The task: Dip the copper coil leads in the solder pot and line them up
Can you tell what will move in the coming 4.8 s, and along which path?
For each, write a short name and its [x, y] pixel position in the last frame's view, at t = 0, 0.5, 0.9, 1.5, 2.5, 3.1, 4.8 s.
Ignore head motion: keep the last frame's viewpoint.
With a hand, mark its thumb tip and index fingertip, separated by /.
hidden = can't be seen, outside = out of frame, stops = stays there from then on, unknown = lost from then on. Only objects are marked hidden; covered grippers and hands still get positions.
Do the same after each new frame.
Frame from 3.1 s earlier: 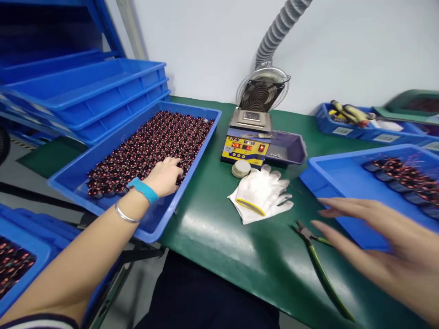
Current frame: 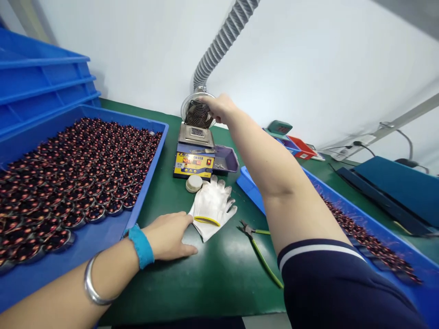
copper coil with wire leads: hidden [244, 180] [282, 214] [279, 202] hidden hidden hidden
right hand: [197, 95]/[205, 103] [244, 193]/[239, 173] [283, 230]/[275, 204] [286, 215]/[271, 194] [208, 118]/[211, 127] [208, 118]/[211, 128] unknown

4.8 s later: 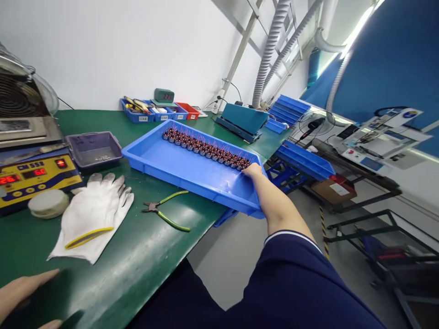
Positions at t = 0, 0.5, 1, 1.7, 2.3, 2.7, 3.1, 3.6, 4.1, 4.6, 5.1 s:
copper coil with wire leads: hidden hidden hidden hidden hidden hidden hidden outside [48, 223] [32, 102] outside

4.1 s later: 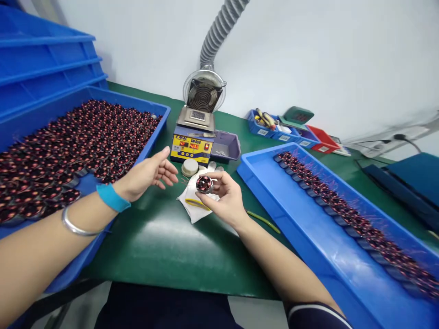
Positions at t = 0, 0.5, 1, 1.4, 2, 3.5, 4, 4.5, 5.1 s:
copper coil with wire leads: [204, 185] [231, 105] [209, 91] [207, 93] hidden hidden hidden hidden hidden
copper coil with wire leads: [105, 194] [105, 194] [105, 194] [105, 194] [105, 194] hidden hidden hidden [175, 213]
left hand: [172, 144]/[176, 172] [194, 212]/[188, 206] [186, 219]/[186, 208] stops
right hand: [195, 193]/[204, 178] [215, 104]/[219, 109] [201, 93]/[208, 90] [201, 98]/[207, 95] [203, 88]/[210, 87] [438, 297]/[436, 300] unknown

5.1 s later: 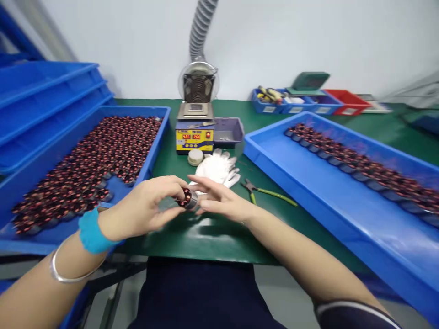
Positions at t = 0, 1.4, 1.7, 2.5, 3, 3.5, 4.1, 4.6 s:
copper coil with wire leads: [186, 197] [216, 193] [214, 194] [213, 197] [214, 194] [214, 195] [210, 196] [214, 195]
left hand: [181, 204]/[180, 203] [178, 160]/[160, 182] [200, 178]/[191, 191] [183, 170]/[181, 178] [202, 181]/[197, 190] [188, 162]/[185, 167] [196, 177]/[191, 187] [188, 167]/[191, 171]
right hand: [202, 209]/[187, 181] [208, 195]/[215, 181] [208, 193]/[210, 180] [204, 196]/[210, 185] [203, 193]/[213, 184] [201, 193]/[213, 183] [198, 196]/[203, 180] [201, 194]/[207, 181]

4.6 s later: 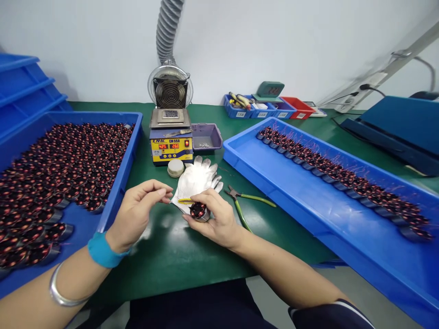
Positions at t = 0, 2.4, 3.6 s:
copper coil with wire leads: [199, 211] hidden [163, 94]
left hand: [168, 188]/[172, 191] [174, 229]/[173, 217] [174, 230]/[176, 215]

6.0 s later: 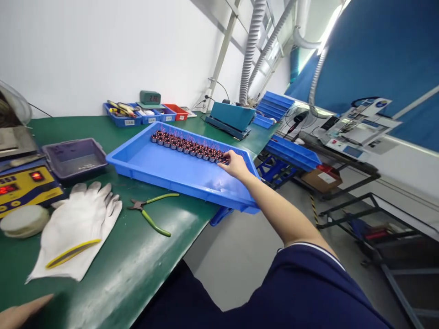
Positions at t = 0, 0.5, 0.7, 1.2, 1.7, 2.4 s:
copper coil with wire leads: hidden hidden hidden hidden [8, 269] outside

